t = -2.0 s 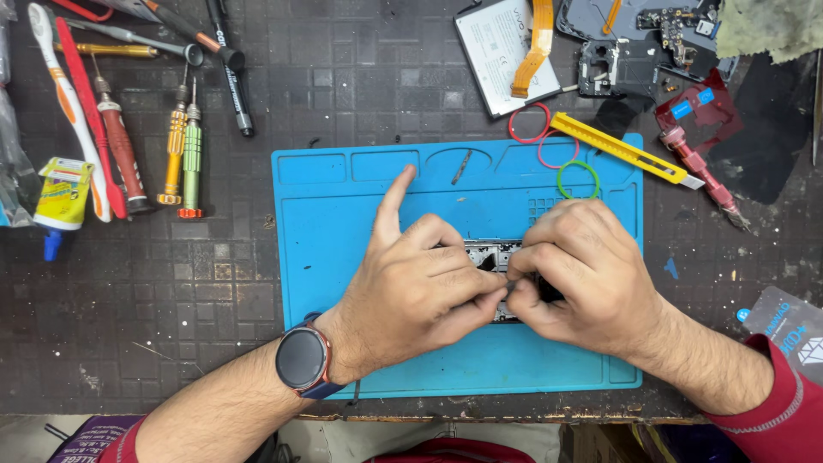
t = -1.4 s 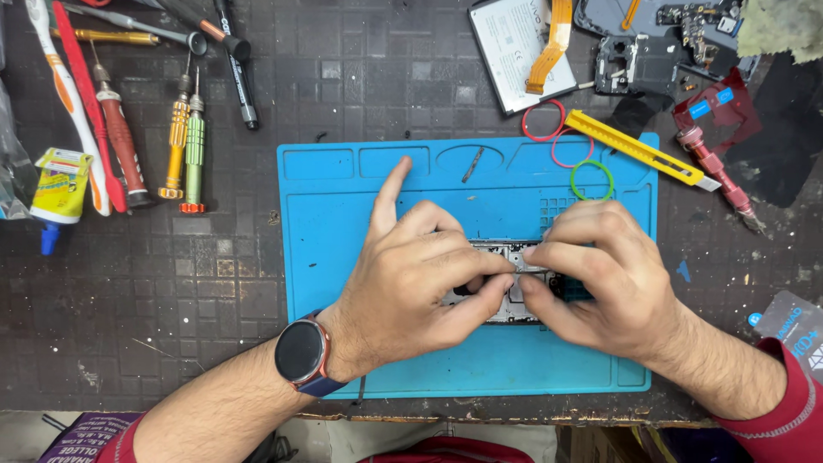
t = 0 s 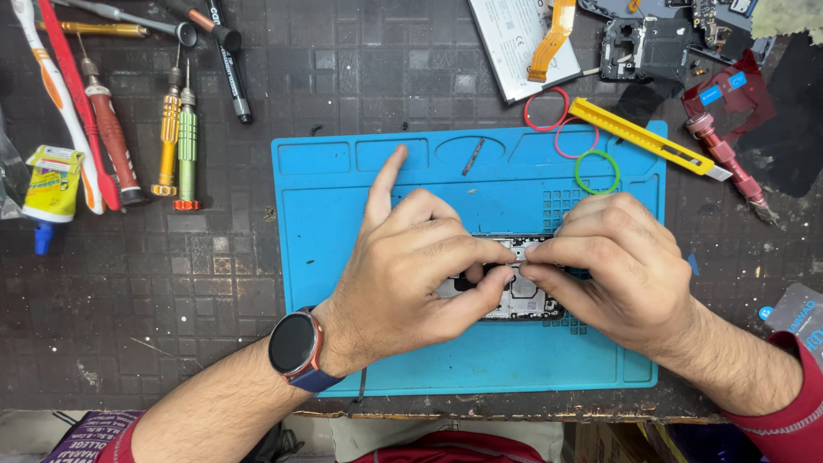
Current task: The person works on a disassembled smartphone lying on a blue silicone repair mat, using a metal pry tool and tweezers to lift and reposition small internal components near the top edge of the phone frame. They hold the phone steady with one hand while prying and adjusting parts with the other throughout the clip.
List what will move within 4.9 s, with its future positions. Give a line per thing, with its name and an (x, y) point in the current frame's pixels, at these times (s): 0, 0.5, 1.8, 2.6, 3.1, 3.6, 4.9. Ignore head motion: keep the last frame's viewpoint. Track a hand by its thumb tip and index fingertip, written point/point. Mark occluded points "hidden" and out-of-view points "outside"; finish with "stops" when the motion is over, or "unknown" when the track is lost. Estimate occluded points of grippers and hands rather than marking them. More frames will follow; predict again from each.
small flex cable with gold contacts: (518, 264) (517, 265) (509, 295) (510, 285) (517, 289) (519, 286) (504, 286)
left hand: (497, 277)/(502, 265) (502, 273)/(501, 261) (495, 307)/(475, 296) (486, 298)/(466, 302) (486, 297)/(466, 303) (485, 296)/(468, 302) (489, 302)/(474, 292)
right hand: (522, 267)/(541, 247) (517, 271)/(542, 246) (512, 286)/(526, 281) (519, 282)/(536, 264) (523, 282)/(545, 270) (525, 277)/(548, 264) (505, 284)/(517, 269)

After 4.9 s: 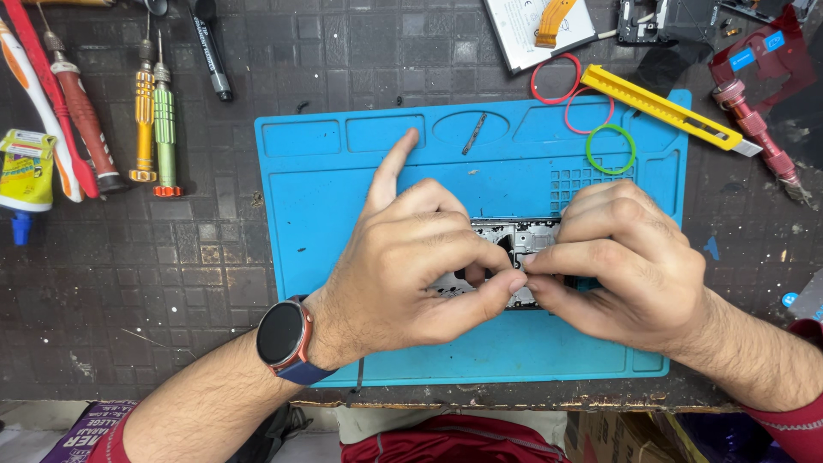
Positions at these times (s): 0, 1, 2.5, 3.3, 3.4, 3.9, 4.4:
small flex cable with gold contacts: (525, 270) (544, 263) hidden hidden hidden hidden hidden
thin black strip: (475, 134) (475, 134) (475, 134) (533, 173) (532, 180) (540, 174) (547, 178)
left hand: (509, 287)/(492, 277) (511, 278)/(514, 271) (498, 219)/(478, 184) (516, 184)/(501, 178) (517, 189)/(502, 180) (528, 181)/(505, 165) (535, 179)/(503, 163)
right hand: (525, 268)/(540, 252) (552, 259)/(573, 242) (624, 242)/(646, 232) (629, 225)/(652, 215) (629, 229)/(652, 219) (640, 231)/(661, 224) (639, 237)/(662, 231)

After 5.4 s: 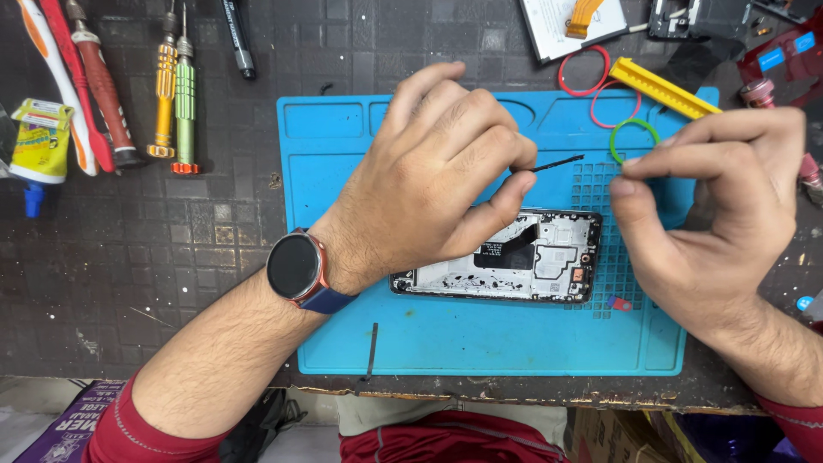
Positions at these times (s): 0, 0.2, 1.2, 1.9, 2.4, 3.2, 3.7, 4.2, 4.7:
thin black strip: (556, 163) (562, 181) (518, 111) (524, 93) stops
metal tweezers: hidden hidden hidden hidden hidden (698, 192) (681, 200) (687, 212) (680, 224)
left hand: (517, 180)/(507, 167) (530, 193)/(520, 180) (490, 136)/(482, 130) (505, 157)/(502, 149) (522, 186)/(519, 177) (510, 305)/(539, 189) (508, 301)/(537, 189) (510, 303)/(520, 200) (506, 305)/(512, 200)

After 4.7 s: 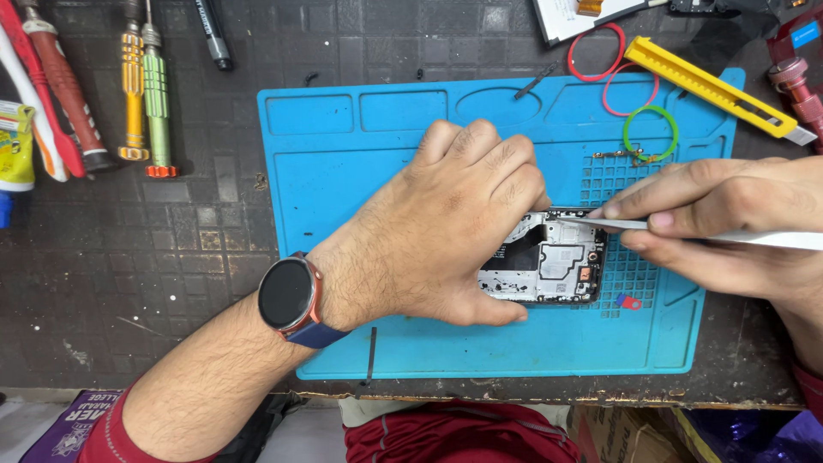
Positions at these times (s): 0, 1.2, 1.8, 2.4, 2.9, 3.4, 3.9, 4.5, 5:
metal tweezers: (707, 234) (705, 230) (705, 235) (708, 257) (697, 206) (726, 215) (603, 215) (582, 201) (559, 227)
left hand: (513, 314)/(521, 205) (516, 314)/(524, 210) (518, 315)/(524, 210) (520, 315)/(526, 210) (549, 322)/(533, 211) (598, 229)/(593, 218) (593, 224)/(594, 204) (507, 302)/(518, 191) (507, 304)/(514, 195)
right hand: (631, 229)/(681, 223) (631, 224)/(678, 215) (626, 236)/(671, 224) (607, 259)/(664, 248) (616, 218)/(680, 207) (651, 235)/(704, 161) (624, 239)/(612, 202) (624, 207)/(609, 188) (604, 236)/(585, 209)

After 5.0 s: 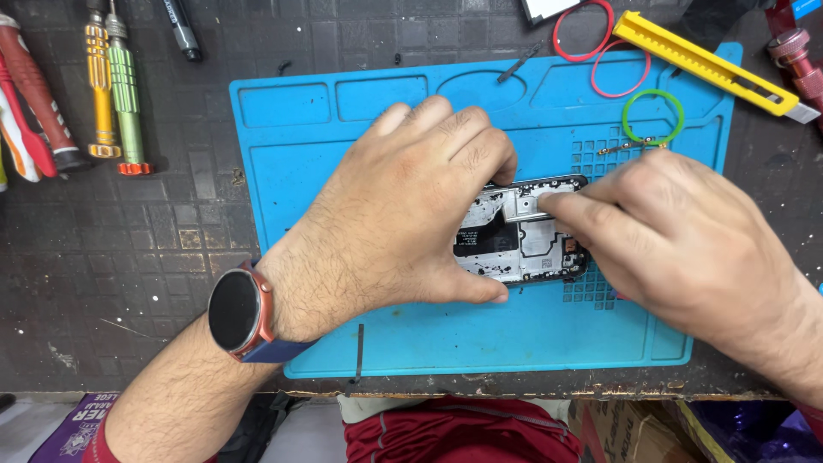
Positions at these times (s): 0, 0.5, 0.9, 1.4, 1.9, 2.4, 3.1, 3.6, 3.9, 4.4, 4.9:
metal tweezers: (543, 216) (577, 186) (563, 208) (564, 200) (562, 202) (559, 201) (561, 202) (568, 196) (571, 198) (601, 198) (580, 208)
left hand: (490, 296)/(493, 183) (491, 294)/(500, 179) (496, 285)/(490, 176) (514, 285)/(488, 171) (512, 283)/(484, 170) (514, 280)/(487, 170) (513, 281)/(484, 171) (510, 285)/(486, 172) stops
right hand: (590, 224)/(567, 196) (599, 203)/(596, 175) (589, 237)/(585, 209) (588, 226)/(595, 206) (582, 229)/(593, 200) (599, 232)/(585, 201) (591, 236)/(588, 208) (619, 233)/(600, 197) (614, 230)/(604, 200) (618, 216)/(617, 188) (614, 239)/(615, 210)

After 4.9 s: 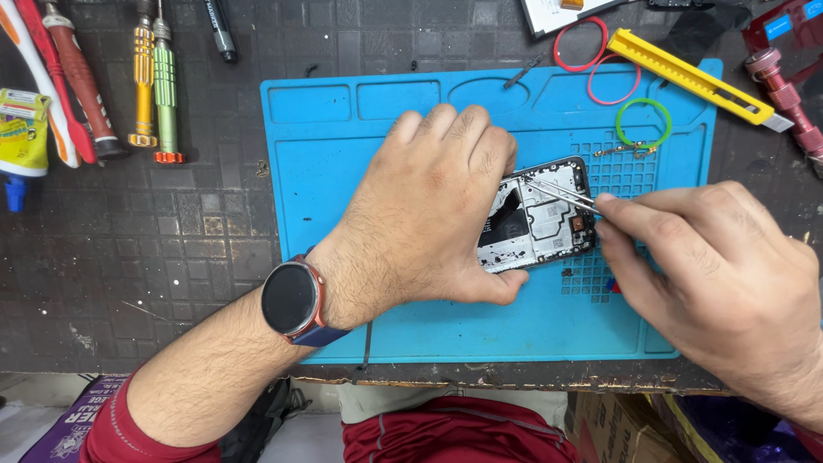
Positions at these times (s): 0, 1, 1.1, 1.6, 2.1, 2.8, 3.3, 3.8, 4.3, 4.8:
disassembled smartphone frame: (494, 228) (495, 228) (495, 228) (498, 229) (526, 215) (509, 257) (489, 215) (492, 217) (485, 229) (491, 227)
metal tweezers: (579, 199) (575, 199) (576, 198) (626, 204) (763, 179) (710, 133) (715, 100) (665, 168) (606, 200) (758, 113)
left hand: (514, 275)/(488, 166) (516, 274)/(490, 165) (516, 274)/(491, 165) (514, 269)/(486, 169) (549, 275)/(512, 153) (449, 157)/(560, 167) (415, 122)/(521, 116) (423, 124)/(519, 113) (425, 133)/(513, 119) (423, 108)/(532, 119)
right hand: (609, 229)/(610, 199) (624, 222)/(600, 187) (613, 218)/(600, 189) (630, 209)/(646, 197) (793, 160)/(751, 162) (744, 172)/(760, 162) (782, 150)/(728, 192) (688, 179)/(692, 184) (634, 207)/(624, 194) (739, 151)/(713, 164)

